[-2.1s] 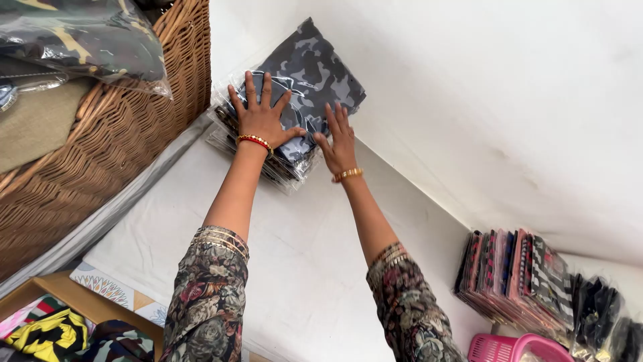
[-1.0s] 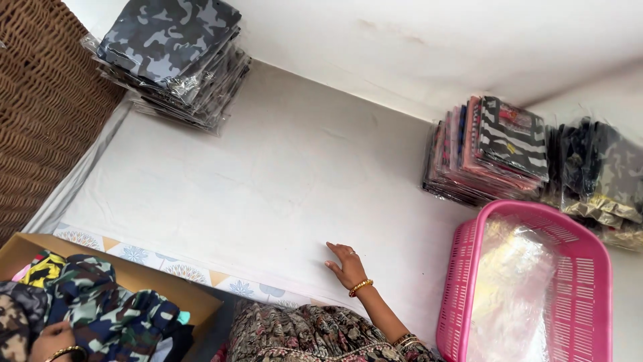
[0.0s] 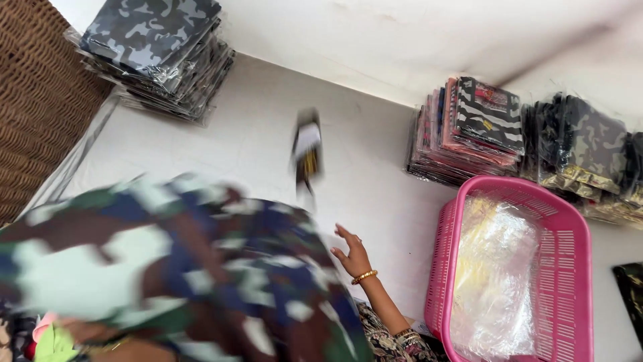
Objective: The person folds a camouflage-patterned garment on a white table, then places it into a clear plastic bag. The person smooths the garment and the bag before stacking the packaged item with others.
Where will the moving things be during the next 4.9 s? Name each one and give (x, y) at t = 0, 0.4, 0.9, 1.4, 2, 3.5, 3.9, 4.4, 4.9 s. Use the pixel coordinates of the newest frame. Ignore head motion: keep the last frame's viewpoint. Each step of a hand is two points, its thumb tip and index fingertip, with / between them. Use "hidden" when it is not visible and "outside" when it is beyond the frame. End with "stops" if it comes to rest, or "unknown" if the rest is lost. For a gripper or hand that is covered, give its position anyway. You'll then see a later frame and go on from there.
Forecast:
navy, green and brown camouflage pants: (191, 266) (292, 215) (350, 193) (497, 126) (316, 185) (324, 186) (309, 183) (301, 178) (307, 172)
left hand: (134, 244)/(140, 220) (256, 209)/(255, 218) (301, 150)/(294, 157) (302, 162)/(330, 148) (233, 210)/(226, 212) (262, 190)/(252, 160) (227, 177)/(225, 172) (233, 180)/(234, 157) (218, 149)/(210, 129)
right hand: (331, 250)/(337, 224) (346, 242)/(343, 201) (477, 186)/(437, 180) (442, 166)/(421, 146) (349, 235)/(353, 216) (348, 242)/(335, 213) (346, 239)/(336, 209) (357, 174)/(356, 170) (353, 153)/(355, 139)

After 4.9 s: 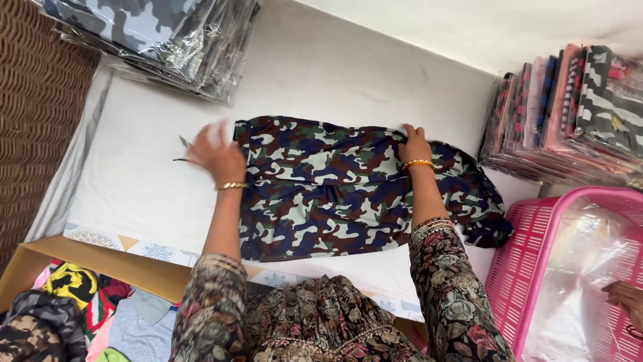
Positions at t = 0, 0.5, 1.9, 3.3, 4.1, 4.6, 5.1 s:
navy, green and brown camouflage pants: (347, 186) (347, 197) (353, 219) (323, 192) (357, 162) (354, 182) (351, 177)
left hand: (234, 144)/(222, 122) (240, 145)/(237, 141) (241, 225)/(229, 217) (198, 190)/(190, 194) (242, 130)/(241, 118) (233, 162)/(226, 160) (344, 218)/(345, 195)
right hand: (401, 145)/(405, 126) (438, 165)/(437, 161) (408, 249)/(411, 231) (401, 236)/(400, 226) (529, 213)/(535, 203) (438, 246)/(437, 239) (475, 228)/(489, 241)

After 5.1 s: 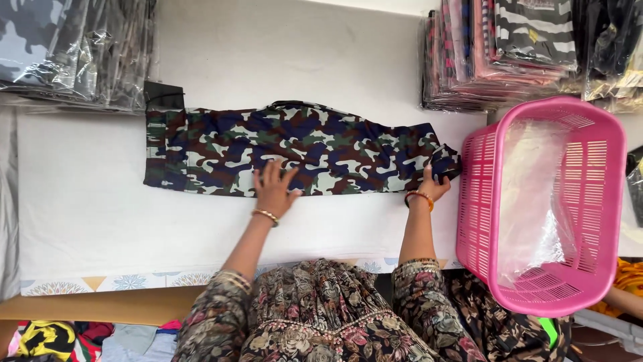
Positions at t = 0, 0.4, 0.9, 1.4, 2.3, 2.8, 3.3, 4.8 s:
navy, green and brown camouflage pants: (301, 149) (301, 150) (302, 150) (275, 151) (297, 154) (307, 161) stops
left hand: (298, 191)/(293, 168) (305, 199)/(305, 172) (305, 201)/(304, 173) (240, 148)/(245, 147) (274, 174)/(265, 162) (285, 165)/(273, 157) (290, 159)/(283, 158) (224, 169)/(196, 159)
right hand: (430, 165)/(447, 174) (433, 154)/(463, 151) (457, 157)/(469, 148) (343, 183)/(337, 168) (391, 162)/(398, 159) (343, 178)/(348, 161) (281, 176)/(287, 146) (385, 169)/(403, 159)

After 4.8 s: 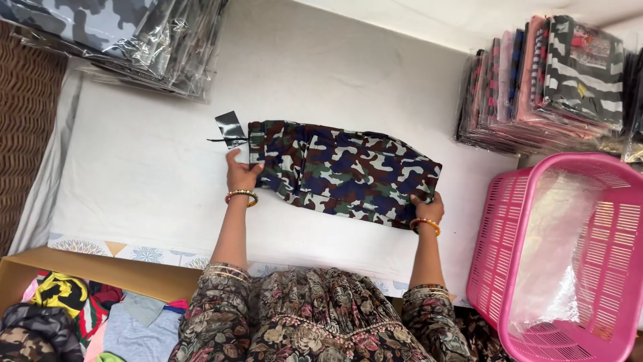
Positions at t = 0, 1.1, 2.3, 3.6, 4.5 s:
left hand: (262, 166)/(239, 151) (330, 174)/(331, 143) (357, 116)/(355, 116) (361, 116)/(357, 112) (247, 157)/(226, 148)
right hand: (414, 196)/(433, 190) (359, 212)/(352, 208) (399, 207)/(403, 199) (396, 202)/(406, 194) (435, 194)/(444, 192)

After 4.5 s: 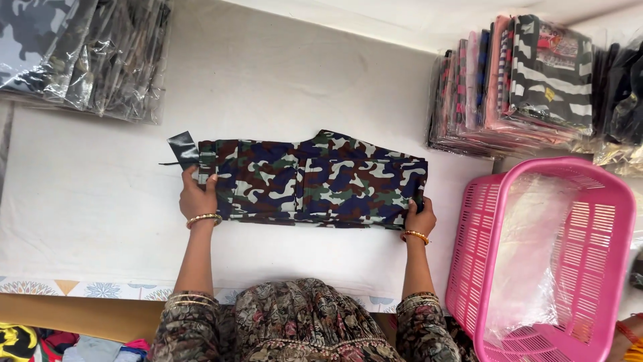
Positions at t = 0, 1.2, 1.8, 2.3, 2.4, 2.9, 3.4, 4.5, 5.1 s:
navy, green and brown camouflage pants: (311, 183) (319, 186) (315, 189) (313, 188) (312, 187) (318, 191) (318, 191) (287, 188) (287, 186)
left hand: (216, 179)/(193, 171) (321, 181)/(315, 180) (330, 184)/(321, 164) (316, 176)/(306, 177) (312, 176)/(302, 172) (325, 252)/(327, 227) (297, 329)/(306, 324) (280, 172)/(283, 180) (287, 174)/(285, 181)
right hand: (410, 202)/(419, 199) (371, 176)/(393, 155) (380, 185)/(402, 168) (424, 172)/(425, 157) (422, 171)/(422, 163) (372, 204)/(387, 184) (411, 208)/(426, 195) (319, 219)/(327, 201) (342, 212)/(354, 203)

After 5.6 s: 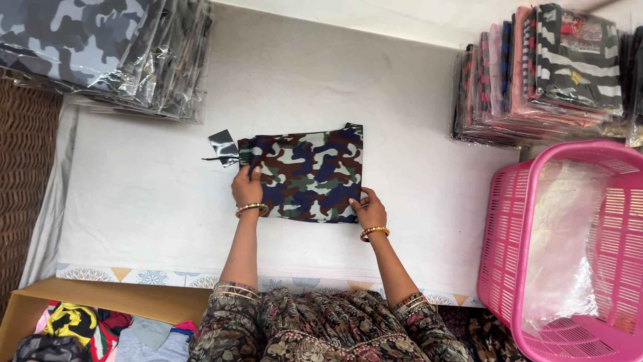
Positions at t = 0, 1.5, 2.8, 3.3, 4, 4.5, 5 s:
navy, green and brown camouflage pants: (304, 175) (355, 173) (358, 173) (360, 176) (360, 184) stops
left hand: (258, 168)/(255, 171) (279, 220)/(290, 202) (298, 232)/(296, 232) (319, 204)/(324, 182) (321, 217)/(307, 207) (326, 225)/(314, 216) (345, 201)/(334, 181)
right hand: (349, 200)/(361, 190) (325, 237)/(327, 214) (328, 237)/(326, 211) (344, 234)/(361, 214) (373, 234)/(386, 222) (371, 236)/(381, 223) (398, 195)/(405, 188)

